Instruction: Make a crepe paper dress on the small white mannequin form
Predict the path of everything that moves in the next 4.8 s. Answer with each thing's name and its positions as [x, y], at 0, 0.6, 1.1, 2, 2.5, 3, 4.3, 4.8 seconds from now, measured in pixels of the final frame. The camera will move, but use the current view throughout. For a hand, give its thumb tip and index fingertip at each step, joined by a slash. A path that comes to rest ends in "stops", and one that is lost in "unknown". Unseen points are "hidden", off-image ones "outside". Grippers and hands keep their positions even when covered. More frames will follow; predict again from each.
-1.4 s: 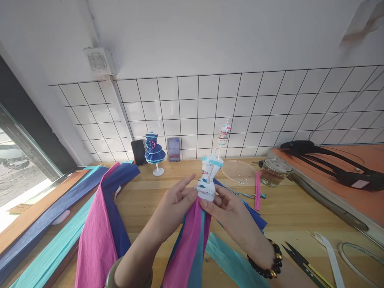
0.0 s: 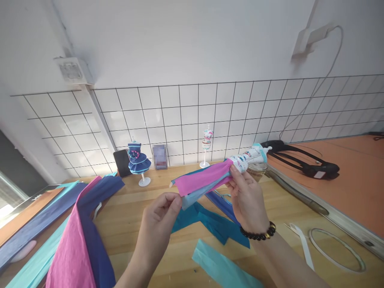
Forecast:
small white mannequin with pink and teal crepe paper skirt: [220, 173] [218, 174] [220, 172] [223, 192] [206, 227] [185, 219] [158, 203] [147, 203]
left hand: [182, 196]/[183, 208] [182, 195]/[180, 203] [184, 197]/[181, 205] [179, 194]/[182, 197] [193, 216]/[206, 215] [184, 200]/[185, 200] [153, 185]/[152, 189] [145, 183]/[145, 192]
right hand: [233, 166]/[231, 162] [230, 168]/[229, 163] [233, 167]/[232, 160] [225, 181]/[207, 181] unknown

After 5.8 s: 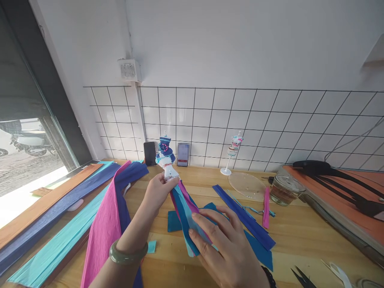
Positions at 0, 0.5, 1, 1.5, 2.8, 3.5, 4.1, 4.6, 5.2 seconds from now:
small white mannequin with pink and teal crepe paper skirt: [180, 195] [178, 197] [179, 198] [179, 200] [181, 196] [179, 196] [177, 201] [205, 220] [206, 221]
left hand: [181, 178]/[176, 182] [181, 180]/[176, 182] [179, 180]/[173, 185] [179, 182]/[172, 187] [182, 175]/[176, 182] [179, 173]/[177, 177] [181, 178]/[183, 178] [212, 206]/[212, 202] [213, 211]/[212, 203]
right hand: [200, 234]/[191, 234] [194, 234]/[187, 239] [197, 234]/[183, 233] [203, 234]/[189, 239] [203, 235]/[189, 230] [207, 236]/[191, 221] [209, 242]/[200, 232] [212, 209]/[202, 200] [211, 208]/[201, 198]

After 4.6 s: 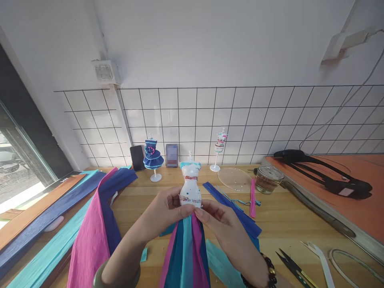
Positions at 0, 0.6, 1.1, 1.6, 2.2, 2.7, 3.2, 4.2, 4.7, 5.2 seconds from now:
small white mannequin with pink and teal crepe paper skirt: [190, 221] [191, 222] [185, 221] [188, 221] [190, 218] [175, 215] [173, 209] [167, 198] [170, 197] [170, 198]
left hand: [196, 206]/[197, 201] [197, 211]/[198, 203] [183, 208]/[193, 187] [184, 210]/[198, 191] [190, 205]/[197, 185] [167, 200]/[185, 177] unknown
right hand: [196, 209]/[186, 202] [195, 209]/[186, 200] [199, 206]/[186, 202] [201, 208]/[190, 207] [200, 202]/[189, 206] [208, 197]/[191, 202] [191, 216]/[178, 236] [207, 202]/[192, 227] [207, 208]/[210, 184] [215, 206]/[219, 185]

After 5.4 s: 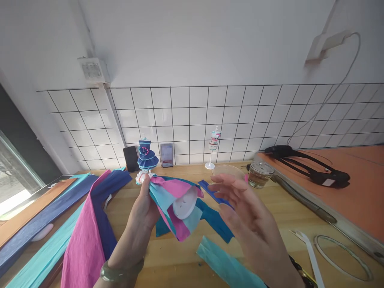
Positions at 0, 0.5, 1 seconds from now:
right hand: [223, 203]/[221, 181] [290, 223]/[280, 207] [312, 284]/[299, 269]

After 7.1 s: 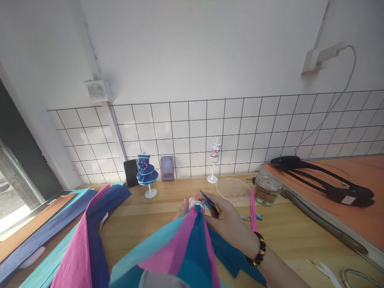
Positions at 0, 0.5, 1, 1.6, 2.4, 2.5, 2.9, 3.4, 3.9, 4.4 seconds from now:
small white mannequin with pink and teal crepe paper skirt: [186, 238] [207, 174] [187, 195] [179, 175] [179, 196] [180, 199] [185, 203] stops
black and yellow thread snips: [211, 206] [217, 199] [202, 212] [224, 194] [222, 193] [221, 195] [223, 195] [225, 194] stops
right hand: [199, 213]/[193, 198] [200, 203]/[204, 204] [185, 218]/[184, 210] [221, 187]/[208, 190] [227, 192]/[219, 202] [224, 192]/[217, 198] [222, 190]/[223, 205] [225, 187]/[230, 206] [225, 186]/[226, 202] [224, 187]/[231, 205]

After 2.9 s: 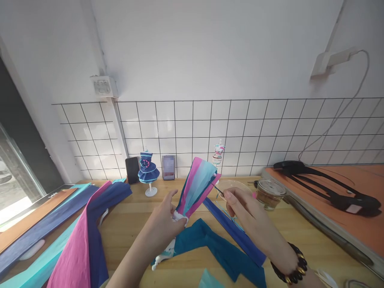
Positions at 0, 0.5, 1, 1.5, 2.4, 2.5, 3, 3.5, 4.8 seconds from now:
small white mannequin with pink and teal crepe paper skirt: [187, 203] [186, 203] [187, 206] [187, 206] [186, 206] [186, 206] [183, 190] [179, 187] [180, 190]
black and yellow thread snips: [227, 198] [230, 196] [230, 196] [230, 195] [230, 194] [230, 194] [233, 199] [237, 206] [244, 201]
left hand: [184, 215]/[176, 191] [182, 214]/[174, 188] [181, 218]/[174, 189] [181, 219]/[175, 189] [180, 219]/[186, 217] [180, 219]/[185, 218] [171, 200]/[171, 189] [169, 195]/[168, 186] [166, 195]/[168, 189]
right hand: [227, 193]/[226, 207] [230, 190]/[234, 209] [229, 188]/[230, 205] [229, 189]/[235, 208] [229, 188]/[234, 206] [230, 189]/[233, 206] [232, 188]/[229, 204] [223, 213]/[229, 217] [227, 196]/[227, 206]

